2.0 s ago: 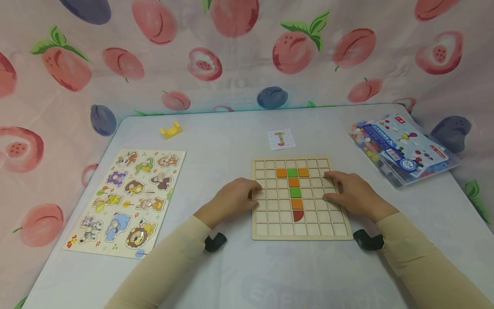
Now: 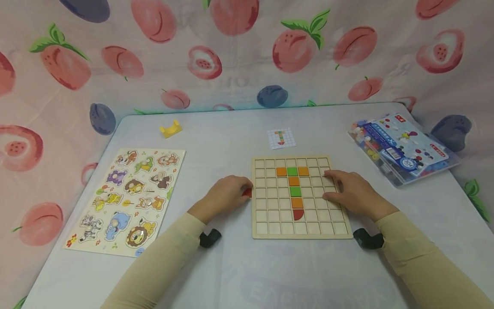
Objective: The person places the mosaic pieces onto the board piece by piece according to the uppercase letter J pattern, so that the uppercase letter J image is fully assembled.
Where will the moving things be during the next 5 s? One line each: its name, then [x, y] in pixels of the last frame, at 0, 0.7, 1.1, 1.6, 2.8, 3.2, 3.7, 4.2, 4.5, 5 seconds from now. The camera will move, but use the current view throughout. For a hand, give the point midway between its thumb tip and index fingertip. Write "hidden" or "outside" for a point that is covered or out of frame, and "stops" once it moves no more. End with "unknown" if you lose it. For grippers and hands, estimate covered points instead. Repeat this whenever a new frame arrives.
left hand: [252, 193] [249, 194] [247, 194] [248, 196] [248, 200] stops

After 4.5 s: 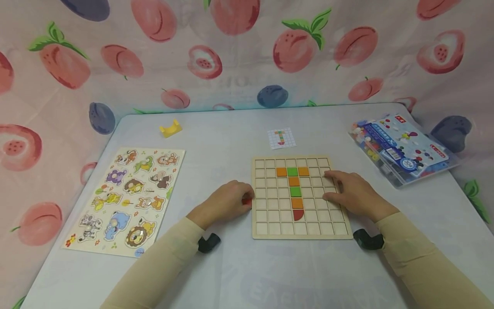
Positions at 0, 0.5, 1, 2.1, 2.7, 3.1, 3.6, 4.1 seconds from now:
red quarter-circle mosaic piece: [247, 201] [246, 199] [248, 199] [259, 206] [261, 208] [262, 209] [267, 210] [272, 214]
left hand: [253, 203] [251, 201] [253, 202] [263, 208] [266, 211] [268, 211] [274, 214] [279, 217]

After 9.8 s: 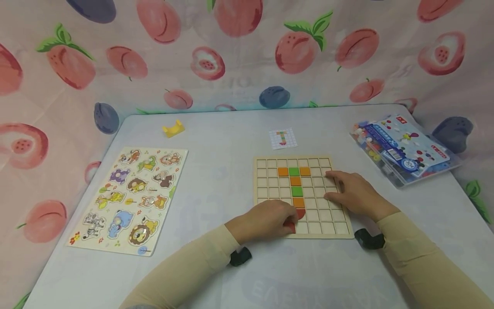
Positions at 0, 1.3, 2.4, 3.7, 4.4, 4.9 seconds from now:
red quarter-circle mosaic piece: [289, 224] [290, 225] [290, 229] [286, 216] stops
left hand: [294, 228] [294, 227] [294, 231] [290, 215] stops

